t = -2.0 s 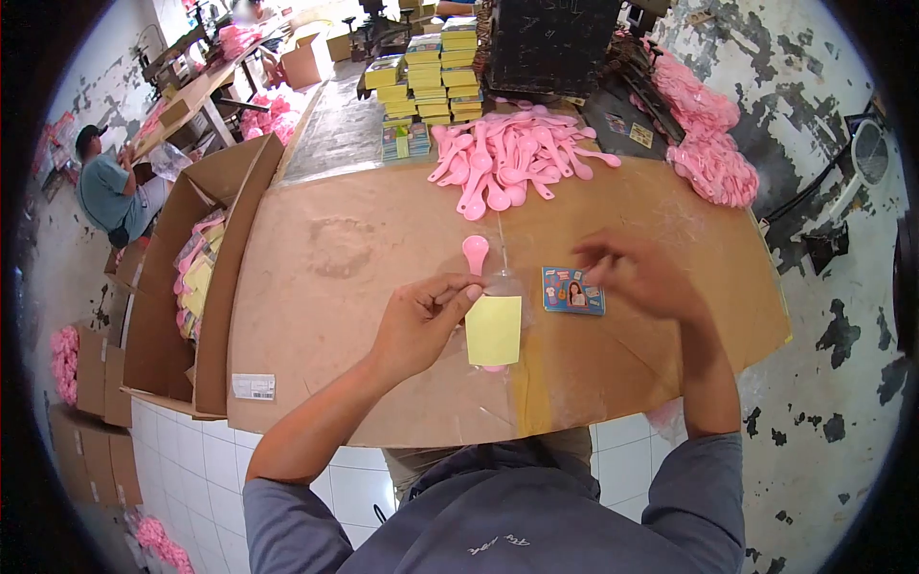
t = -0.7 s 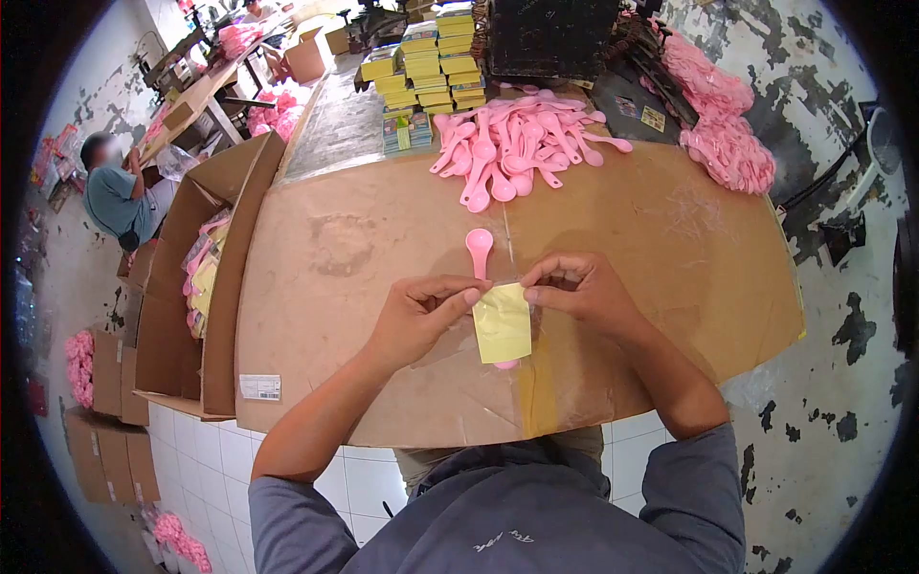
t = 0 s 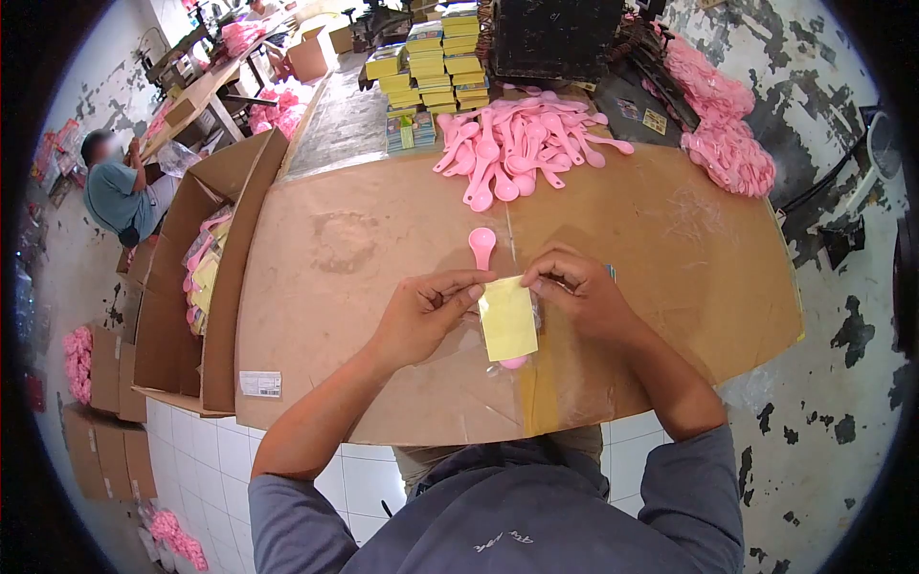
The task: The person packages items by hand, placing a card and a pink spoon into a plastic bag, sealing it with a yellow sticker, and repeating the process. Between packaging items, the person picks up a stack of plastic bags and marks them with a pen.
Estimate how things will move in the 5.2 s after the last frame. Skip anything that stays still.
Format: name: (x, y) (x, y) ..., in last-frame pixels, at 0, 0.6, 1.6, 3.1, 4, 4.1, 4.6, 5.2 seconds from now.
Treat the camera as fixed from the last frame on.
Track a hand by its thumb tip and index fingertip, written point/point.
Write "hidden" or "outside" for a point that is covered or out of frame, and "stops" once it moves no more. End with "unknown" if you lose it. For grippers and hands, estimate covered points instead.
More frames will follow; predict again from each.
clear packet with yellow-backed card and pink spoon: (508, 320) (501, 299) hidden hidden hidden hidden hidden hidden
pink plastic spoon: (482, 257) (482, 257) (482, 257) (482, 257) (537, 241) (542, 244) (526, 269) (503, 292)
blue picture card with yellow back: (582, 288) (582, 288) (580, 272) (492, 316) (466, 318) (474, 324) (482, 332) (469, 354)
small clear plastic bag: hidden hidden (474, 322) (473, 330) (467, 320) (469, 330) (475, 341) (466, 355)
left hand: (476, 290)/(492, 278) (489, 303)/(495, 276) (470, 309)/(466, 297) (487, 310)/(489, 262) (477, 295)/(483, 264) (485, 305)/(491, 273) (490, 313)/(498, 297) (489, 307)/(496, 294)
right hand: (533, 288)/(529, 281) (535, 308)/(521, 272) (599, 268)/(600, 254) (527, 294)/(515, 268) (537, 254)/(540, 218) (549, 242)/(559, 197) (534, 265)/(542, 209) (519, 280)/(514, 238)

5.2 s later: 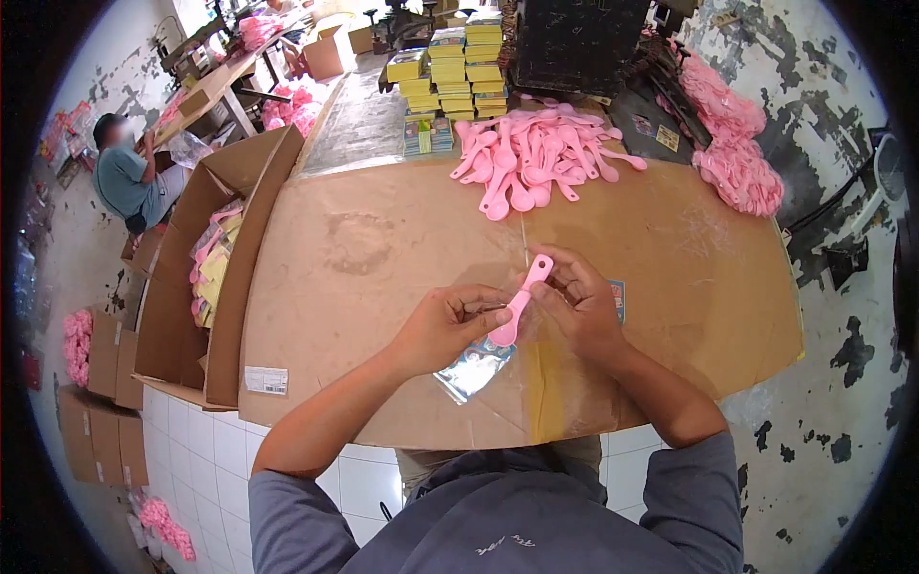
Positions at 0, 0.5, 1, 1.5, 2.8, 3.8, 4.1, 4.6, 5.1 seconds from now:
pink plastic spoon: (520, 301) (480, 372) (522, 312) hidden hidden hidden (502, 296) (504, 292) (500, 280)
blue picture card with yellow back: (481, 360) (481, 378) (582, 299) (497, 360) (505, 346) (517, 336) (514, 335) (517, 334) (517, 316)
small clear plastic bag: (478, 362) (487, 365) (528, 307) (498, 333) (507, 335) (521, 328) (516, 328) (519, 326) (517, 310)
left hand: (504, 315)/(510, 303) (509, 332)/(525, 314) (518, 344)/(524, 287) (498, 317)/(505, 273) (495, 302)/(504, 297) (489, 298)/(501, 285) (484, 292)/(500, 282) (492, 295)/(504, 283) (498, 295)/(505, 268)
right hand: (534, 290)/(531, 248) (530, 323)/(516, 312) (548, 299)/(539, 283) (536, 281)/(526, 256) (624, 276)/(616, 238) (550, 293)/(537, 288) (545, 297)/(534, 288) (543, 297)/(536, 279) (537, 322)/(529, 266)

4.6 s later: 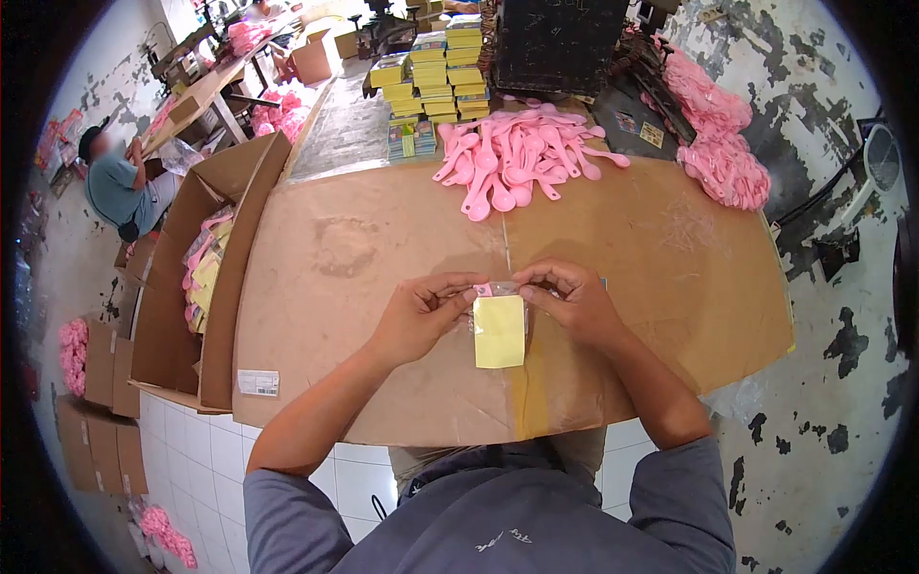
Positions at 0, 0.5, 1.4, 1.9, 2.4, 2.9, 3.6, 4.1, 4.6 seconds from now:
stack of clear plastic bags: hidden hidden hidden hidden (438, 31) (444, 25) outside (415, 155) (468, 313)
clear plastic outer wrapper: hidden hidden hidden hidden hidden hidden outside (413, 157) (470, 312)
left hand: (472, 294)/(484, 282) (476, 294)/(483, 267) (292, 135)/(285, 120) (428, 11)/(426, 26) (449, 37)/(441, 43) (453, 30)/(448, 37) outside (376, 176)/(382, 131) (437, 332)/(449, 289)
right hand: (523, 295)/(515, 277) (516, 320)/(507, 264) (637, 315)/(643, 288) (635, 310)/(643, 289) (635, 307)/(645, 286) (636, 308)/(644, 289) (644, 307)/(650, 291) (639, 573)/outside outside

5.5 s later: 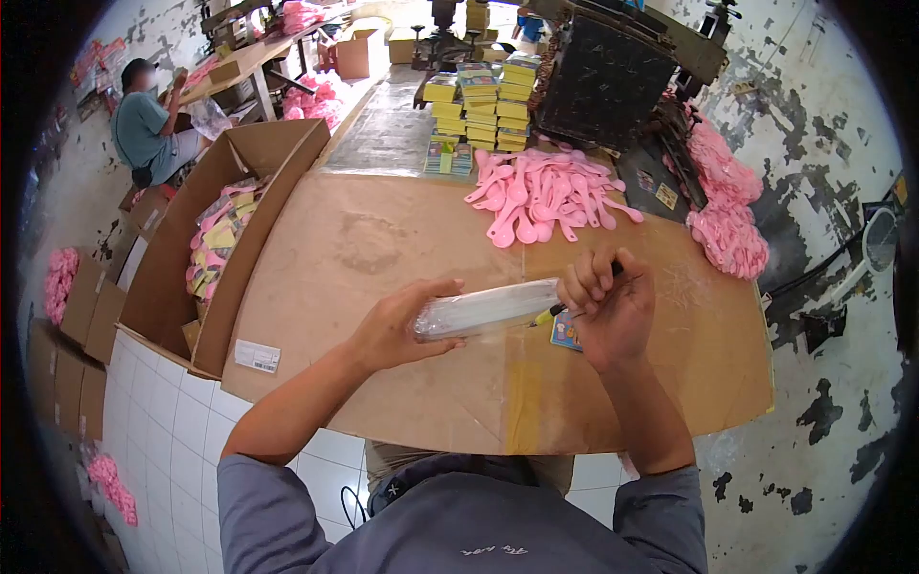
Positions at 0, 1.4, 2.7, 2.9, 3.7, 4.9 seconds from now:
stack of clear plastic bags: (488, 311) (471, 306) (482, 294) (484, 298) (487, 298) (484, 287)
clear plastic outer wrapper: (488, 311) (472, 306) (483, 295) (485, 299) (486, 299) (484, 289)
black and yellow pen: (572, 298) (511, 247) (523, 306) (542, 329) (555, 323) (627, 1)
left hand: (457, 341)/(456, 284) (447, 333)/(447, 286) (450, 331)/(445, 280) (449, 334)/(444, 280) (451, 332)/(441, 275) (451, 318)/(444, 273)
right hand: (644, 244)/(609, 278) (479, 216)/(495, 265) (485, 332)/(482, 319) (510, 352)/(507, 341) (567, 317)/(541, 344) outside/(651, 1)

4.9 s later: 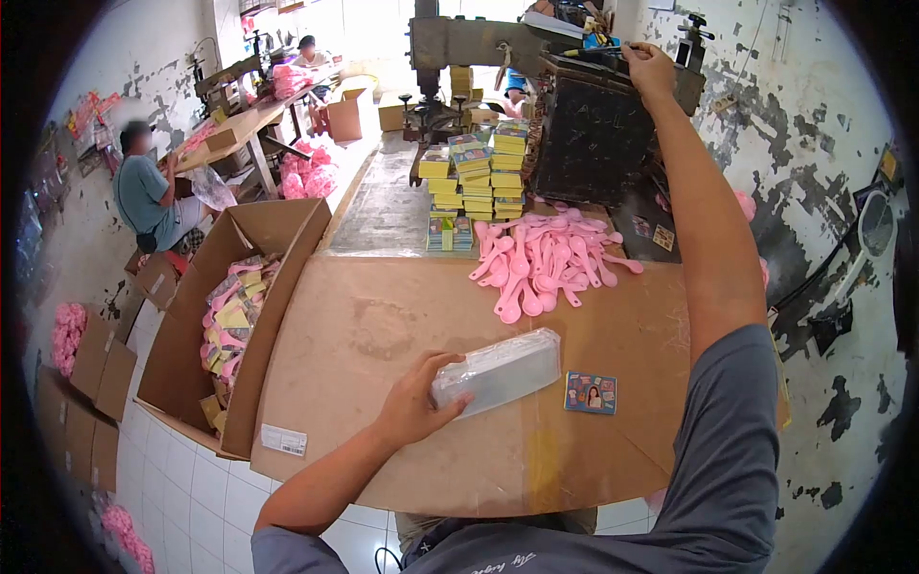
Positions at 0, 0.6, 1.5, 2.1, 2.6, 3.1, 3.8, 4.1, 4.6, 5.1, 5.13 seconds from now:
stack of clear plastic bags: (497, 372) (496, 371) (497, 370) (497, 369) (496, 370) (509, 377) (521, 385) (514, 380) (505, 375) (518, 379) (518, 379)
clear plastic outer wrapper: (497, 372) (496, 371) (497, 370) (497, 369) (496, 370) (509, 377) (521, 385) (514, 380) (505, 375) (518, 379) (518, 379)
black and yellow pen: (605, 50) (607, 50) (576, 39) (573, 41) (571, 43) hidden hidden hidden hidden hidden hidden
left hand: (468, 401)/(457, 360) (467, 401)/(457, 359) (467, 400)/(459, 360) (467, 398)/(458, 359) (467, 401)/(459, 361) (479, 408)/(471, 367) (473, 386)/(488, 373) (468, 391)/(485, 370) (463, 373)/(471, 350) (473, 390)/(481, 362) (471, 388)/(479, 362)
right hand: (622, 46)/(628, 46) (619, 51)/(624, 48) (584, 37)/(589, 34) (586, 44)/(589, 31) (591, 47)/(599, 35) (518, 407)/(491, 384) (510, 419)/(501, 409) (498, 441)/(487, 433) (509, 425)/(495, 408) (520, 417)/(504, 402) (521, 417)/(506, 402)

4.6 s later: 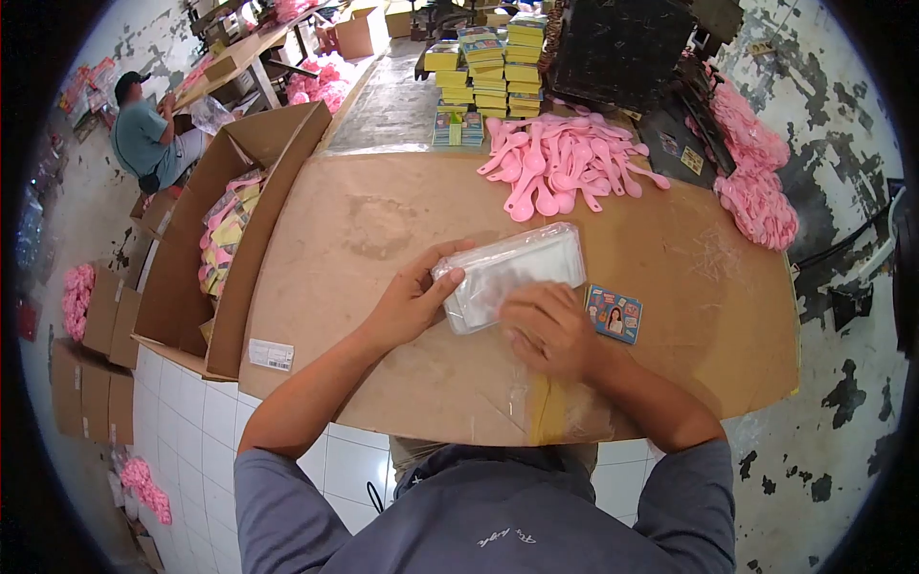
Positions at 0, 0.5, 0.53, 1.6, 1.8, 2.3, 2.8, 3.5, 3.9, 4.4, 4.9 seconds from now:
stack of clear plastic bags: (511, 277) (527, 282) (527, 282) (515, 268) (513, 270) (515, 289) (502, 289) (505, 298) (505, 288) (521, 277) (535, 236)
clear plastic outer wrapper: (511, 277) (527, 282) (527, 282) (510, 272) (508, 275) (507, 293) (502, 289) (505, 298) (495, 286) (443, 253) (333, 186)
left hand: (463, 271)/(473, 247) (472, 292)/(484, 261) (470, 289)/(482, 260) (464, 289)/(478, 248) (455, 293)/(475, 254) (491, 316)/(493, 279) (528, 306)/(540, 277) (444, 263)/(445, 235) (422, 248)/(440, 233) (357, 208)/(377, 202) (254, 192)/(266, 185)
right hand: (514, 337)/(498, 315) (527, 328)/(508, 308) (528, 328)/(511, 309) (514, 328)/(522, 272) (513, 328)/(526, 267) (541, 346)/(555, 253) (540, 313)/(550, 264) (564, 302)/(557, 263) (553, 303)/(554, 264) (571, 286)/(570, 260) (576, 228)/(568, 214)

